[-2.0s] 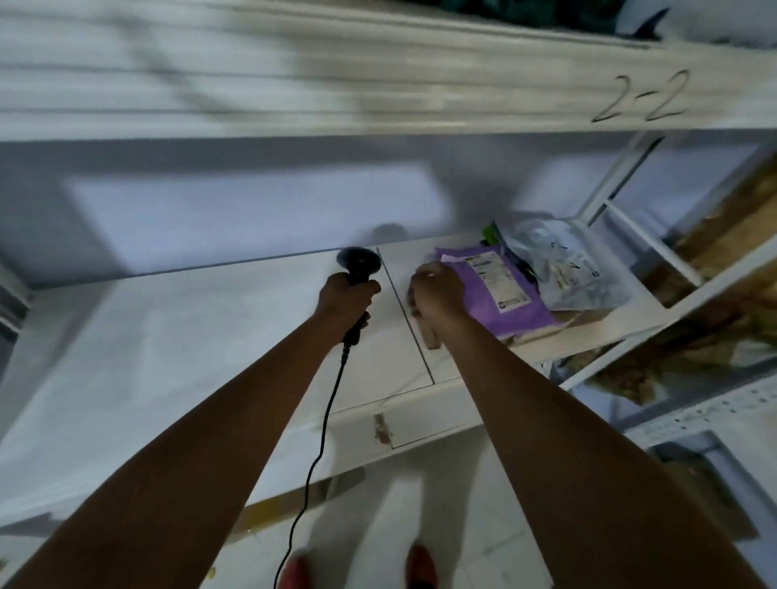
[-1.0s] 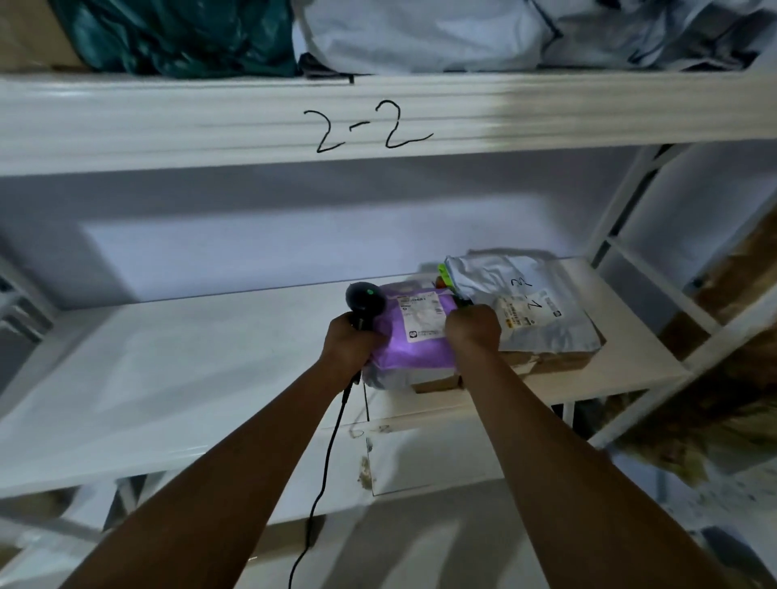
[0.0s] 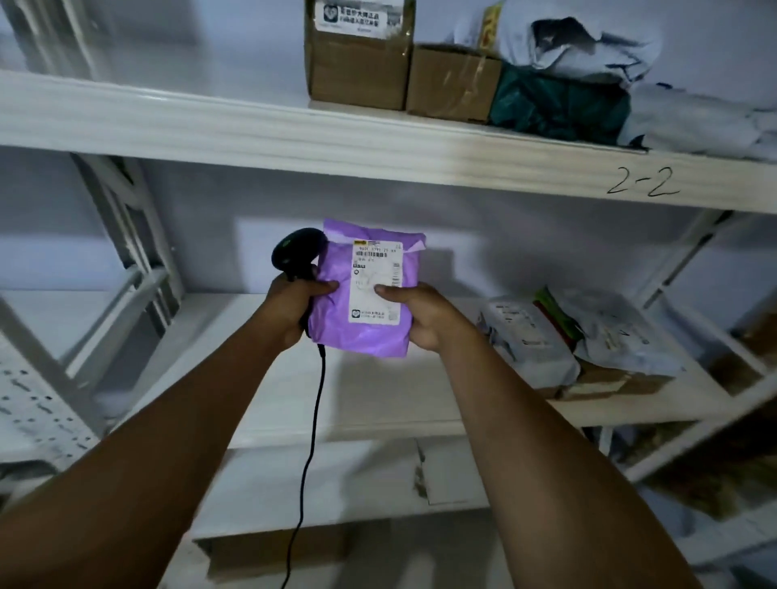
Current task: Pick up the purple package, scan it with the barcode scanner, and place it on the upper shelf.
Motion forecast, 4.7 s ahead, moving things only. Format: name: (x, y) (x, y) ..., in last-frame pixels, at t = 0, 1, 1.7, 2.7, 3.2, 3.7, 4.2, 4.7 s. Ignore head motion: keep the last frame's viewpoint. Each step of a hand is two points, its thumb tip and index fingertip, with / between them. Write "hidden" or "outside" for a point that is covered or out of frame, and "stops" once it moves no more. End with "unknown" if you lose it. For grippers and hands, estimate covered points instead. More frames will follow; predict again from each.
black corded barcode scanner: (300, 267) (236, 268) (252, 286) (282, 308) (286, 317) (283, 311) (266, 362) (277, 355)
purple mailer package: (367, 289) (322, 290) (346, 327) (352, 348) (351, 351) (351, 356) (349, 362) (369, 360)
left hand: (337, 293)/(326, 281) (291, 294)/(273, 281) (287, 310)/(281, 308) (322, 310)/(301, 318) (323, 321)/(305, 326) (323, 309)/(304, 318) (292, 377)/(273, 374) (298, 362)/(262, 358)
right hand: (373, 298)/(369, 286) (340, 303)/(344, 289) (355, 336)/(363, 332) (361, 348)/(368, 351) (355, 353)/(361, 357) (361, 360)/(366, 362) (360, 372)/(365, 369) (380, 372)/(386, 367)

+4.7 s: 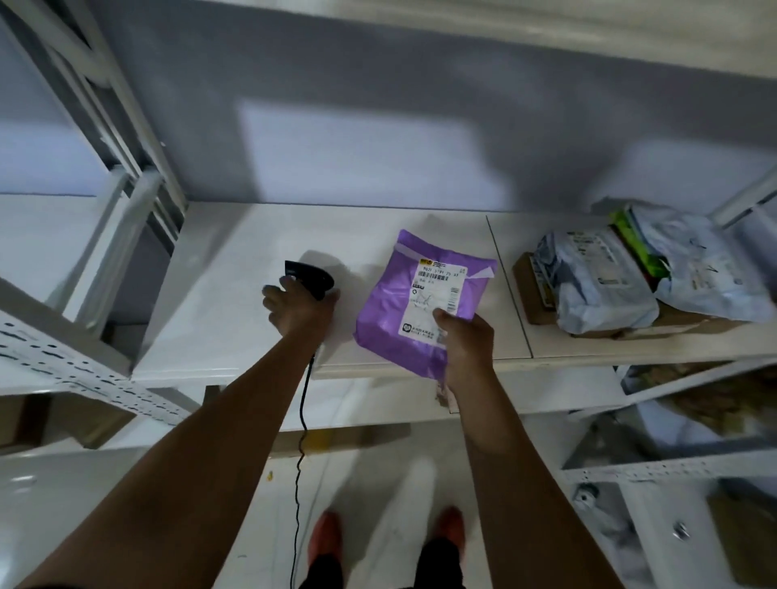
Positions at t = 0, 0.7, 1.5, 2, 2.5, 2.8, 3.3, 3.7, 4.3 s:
purple mailer package: (425, 304) (568, 252) outside hidden hidden outside outside outside outside
left hand: (333, 295)/(292, 288) (544, 263)/(544, 239) outside unknown
right hand: (434, 315)/(440, 308) (572, 279)/(578, 253) outside unknown

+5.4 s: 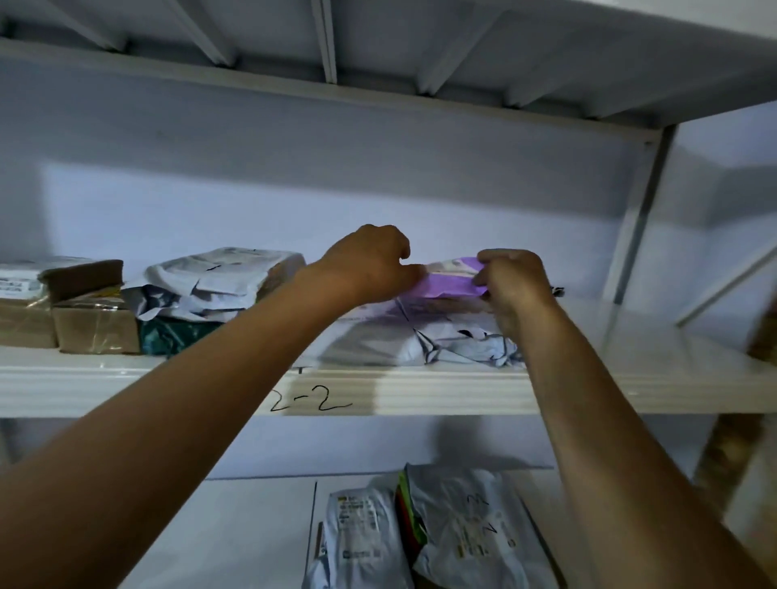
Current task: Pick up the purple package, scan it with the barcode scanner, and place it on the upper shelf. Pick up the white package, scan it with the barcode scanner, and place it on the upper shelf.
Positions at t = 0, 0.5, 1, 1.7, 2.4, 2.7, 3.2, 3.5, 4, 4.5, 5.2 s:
purple mailer package: (447, 278) (498, 309) (480, 306) (482, 309) (484, 309) (497, 315) (496, 313) (496, 313) hidden hidden hidden
white mailer package: (362, 540) (362, 540) (362, 540) (362, 540) (362, 540) (362, 540) (362, 540) (362, 540) (362, 545) (363, 542) (192, 525)
left hand: (424, 264)/(408, 253) (506, 314)/(482, 315) (495, 308)/(476, 311) (488, 312)/(466, 314) (492, 313)/(466, 314) (492, 309)/(461, 293) (413, 416)/(386, 442) (334, 484)/(297, 518) (351, 572)/(331, 579) (361, 570)/(355, 583) (156, 577)/(166, 564)
right hand: (485, 288)/(471, 274) (535, 315)/(523, 308) (478, 289)/(474, 296) (508, 305)/(498, 294) (509, 304)/(511, 311) (516, 283)/(525, 289) (448, 382)/(459, 414) (387, 464)/(401, 494) (394, 560)/(407, 559) (386, 566)/(393, 567) outside/(212, 559)

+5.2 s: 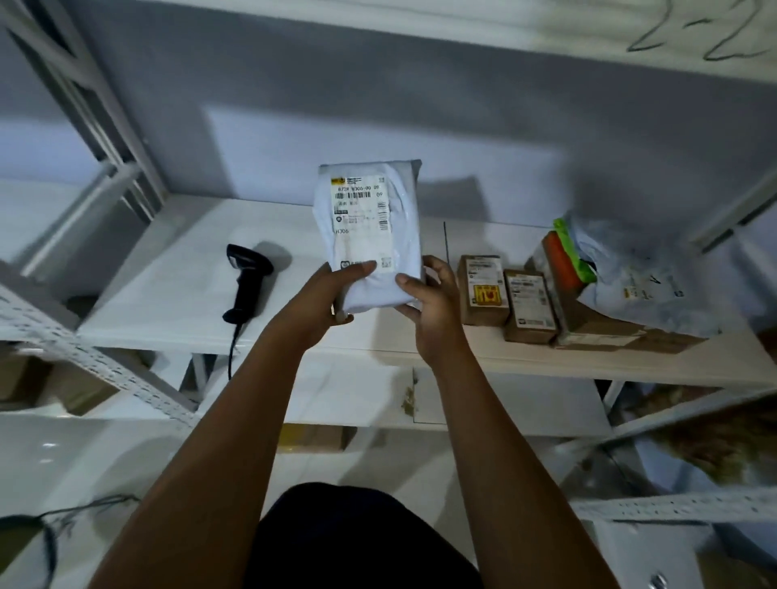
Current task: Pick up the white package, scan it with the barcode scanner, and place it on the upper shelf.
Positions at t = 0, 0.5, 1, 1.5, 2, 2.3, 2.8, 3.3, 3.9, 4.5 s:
black corded barcode scanner: (248, 282) (241, 279) (236, 277) (266, 263) (280, 271) (269, 269) (243, 266) (220, 265) (217, 268) (233, 272)
white mailer package: (369, 236) (213, 255) (154, 277) (192, 258) (212, 243) (216, 251) (213, 264) (201, 276) stops
left hand: (373, 267)/(367, 261) (211, 279)/(210, 277) (152, 300)/(149, 302) (186, 284)/(182, 282) (210, 274)/(202, 269) (215, 281)/(208, 271) (213, 290)/(203, 282) (212, 302)/(202, 292) (208, 302)/(197, 288) (209, 304)/(203, 292)
right hand: (397, 281)/(411, 262) (288, 287)/(289, 291) (237, 301)/(255, 303) (253, 304)/(273, 290) (278, 279)/(281, 281) (263, 278)/(269, 274) (240, 276)/(245, 278) (220, 272)/(225, 282) (216, 274)/(224, 282) (233, 278)/(242, 284)

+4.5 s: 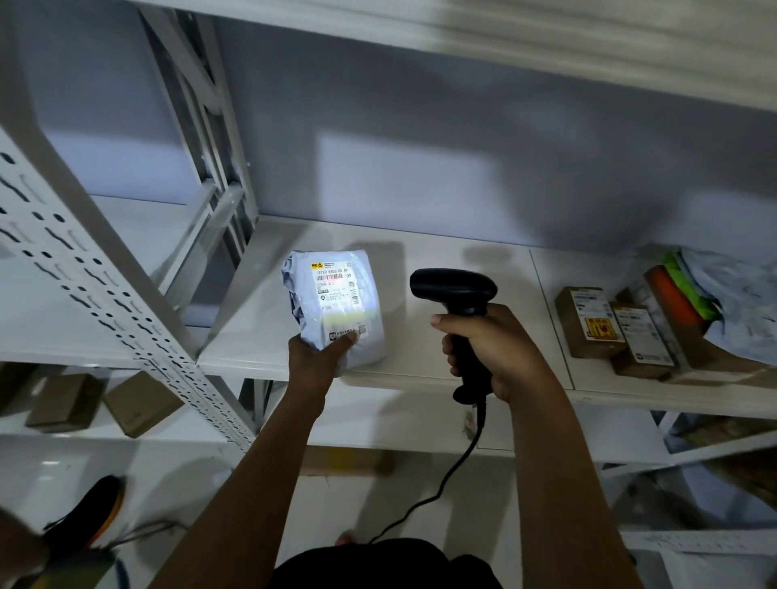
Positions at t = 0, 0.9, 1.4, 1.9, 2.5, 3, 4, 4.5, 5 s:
black corded barcode scanner: (464, 319) (465, 320) (469, 319) (470, 318) (461, 320) (454, 322) (452, 323) (412, 317) (354, 305)
white mailer package: (335, 308) (334, 309) (336, 308) (345, 307) (345, 307) (352, 305) (357, 304) (306, 301) (253, 291)
left hand: (355, 337)/(342, 323) (356, 337)/(338, 321) (357, 338)/(340, 324) (362, 337)/(347, 322) (362, 339)/(350, 324) (368, 341)/(353, 324) (372, 342)/(353, 327) (328, 325)/(311, 326) (277, 317)/(259, 309)
right hand: (432, 320)/(441, 327) (434, 321)/(443, 329) (437, 322)/(446, 328) (441, 322)/(448, 328) (430, 323)/(439, 331) (425, 325)/(434, 334) (425, 324)/(430, 331) (401, 322)/(397, 322) (357, 314)/(350, 308)

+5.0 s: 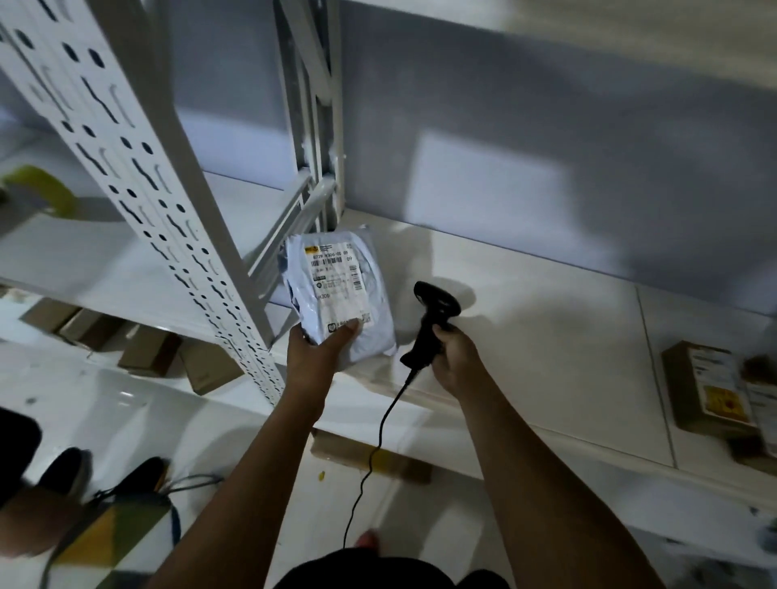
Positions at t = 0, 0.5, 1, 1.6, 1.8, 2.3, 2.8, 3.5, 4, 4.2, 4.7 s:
white mailer package: (338, 295) (389, 305) (552, 313) outside outside outside hidden hidden hidden hidden hidden
left hand: (357, 327)/(339, 314) (404, 337)/(383, 326) (544, 357)/(533, 330) outside outside outside unknown
right hand: (433, 332)/(427, 324) (458, 325)/(448, 341) (564, 354)/(557, 323) outside outside outside unknown

